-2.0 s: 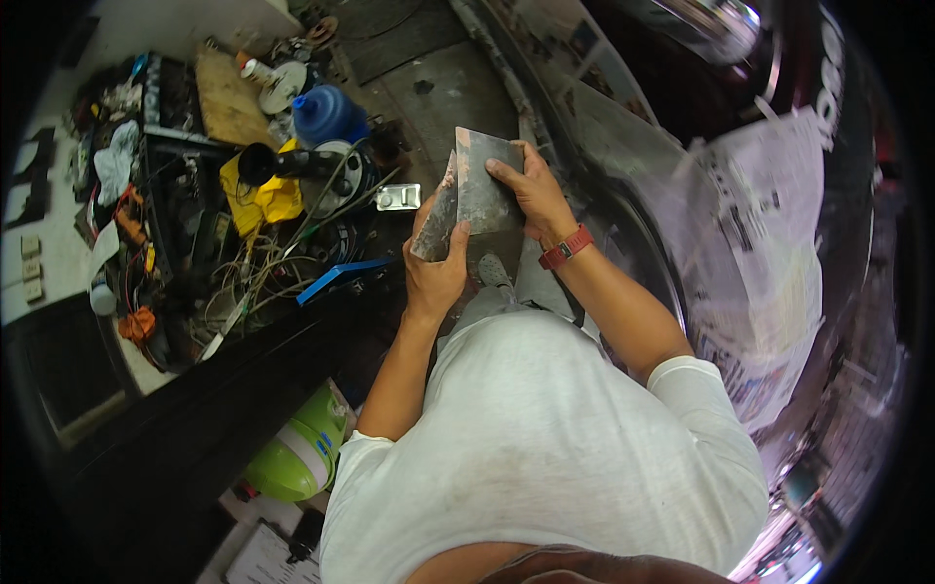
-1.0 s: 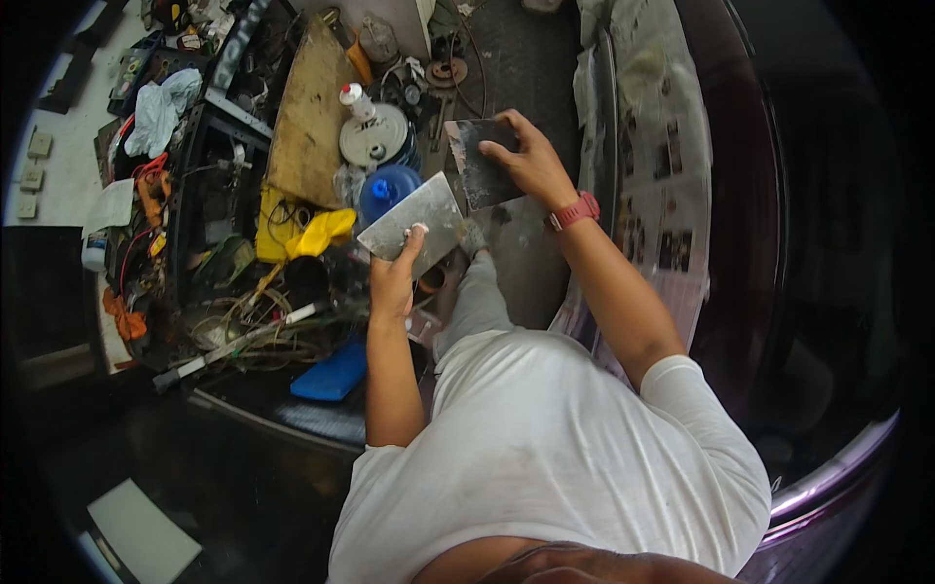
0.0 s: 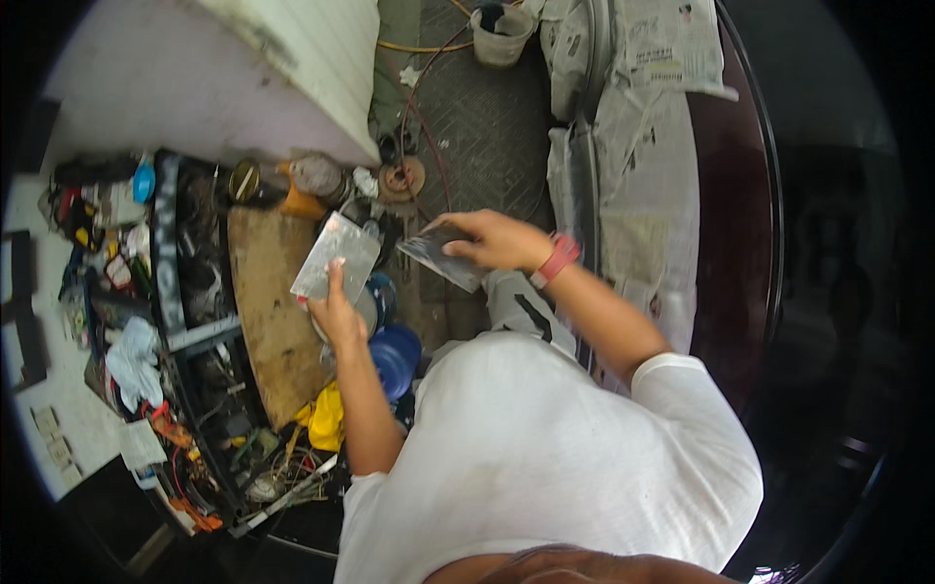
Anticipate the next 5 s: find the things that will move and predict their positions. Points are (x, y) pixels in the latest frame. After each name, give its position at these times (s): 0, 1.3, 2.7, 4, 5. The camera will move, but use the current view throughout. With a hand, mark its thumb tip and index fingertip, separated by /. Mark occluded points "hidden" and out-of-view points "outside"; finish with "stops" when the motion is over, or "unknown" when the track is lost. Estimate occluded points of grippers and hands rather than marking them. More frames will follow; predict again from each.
rectangular metal putty scraper: (336, 260) outside outside outside outside
metal putty scraper with pink smears: (444, 255) outside outside outside outside
left hand: (342, 260)/(334, 253) outside outside outside outside
right hand: (448, 250)/(426, 231) outside outside outside outside

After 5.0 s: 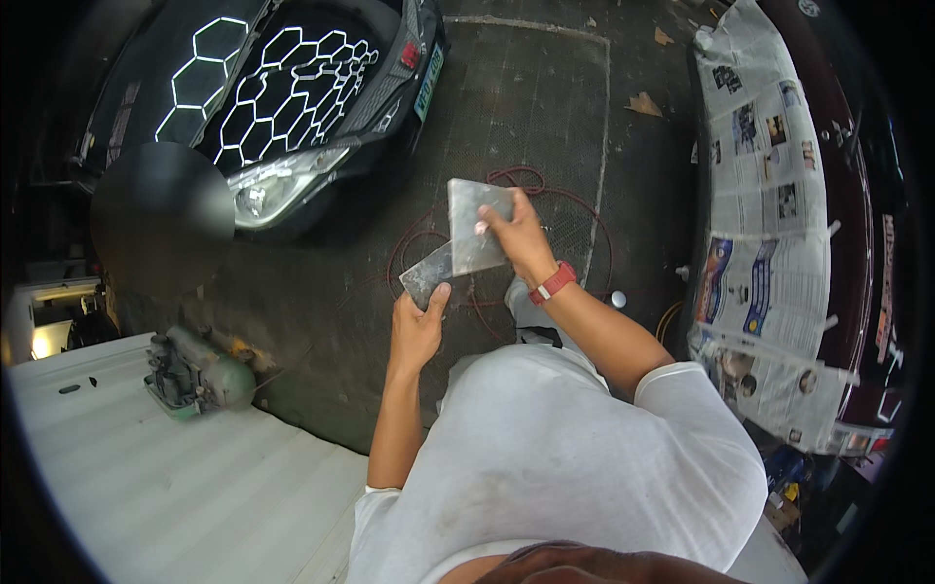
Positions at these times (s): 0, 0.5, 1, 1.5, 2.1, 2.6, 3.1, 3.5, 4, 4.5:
rectangular metal putty scraper: (430, 274) (455, 103) outside outside outside outside outside outside outside outside
metal putty scraper with pink smears: (481, 226) (537, 100) outside outside outside outside outside outside outside outside
left hand: (448, 283)/(443, 277) (447, 93)/(450, 96) outside outside outside outside outside outside outside outside
right hand: (473, 221)/(480, 214) (534, 82)/(525, 76) outside outside outside outside outside outside outside outside

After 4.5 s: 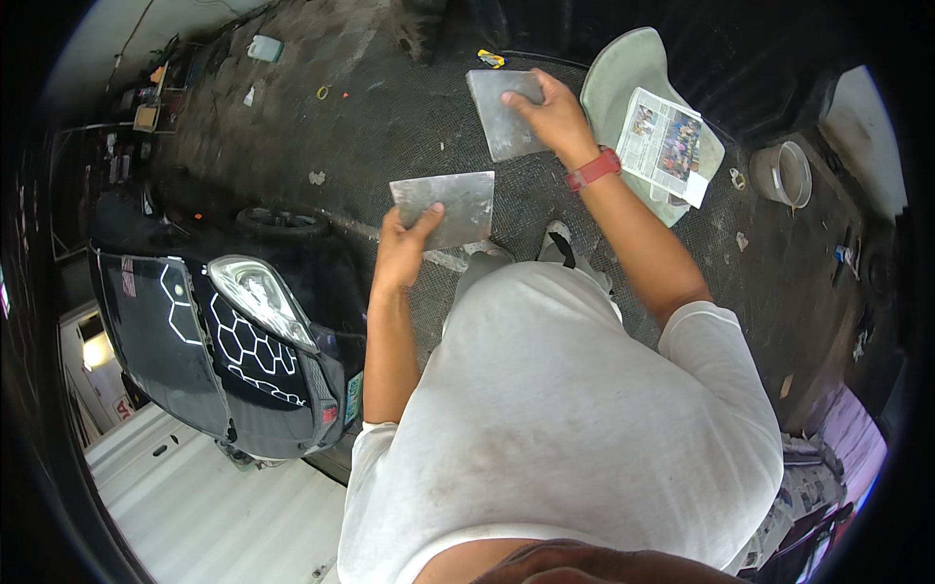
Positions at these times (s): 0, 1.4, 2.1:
rectangular metal putty scraper: (444, 209) hidden (464, 393)
metal putty scraper with pink smears: (507, 114) (643, 193) hidden
left hand: (441, 204)/(439, 197) (439, 353)/(436, 356) (456, 395)/(471, 394)
right hand: (497, 110)/(502, 100) (643, 186)/(649, 188) (475, 235)/(475, 229)

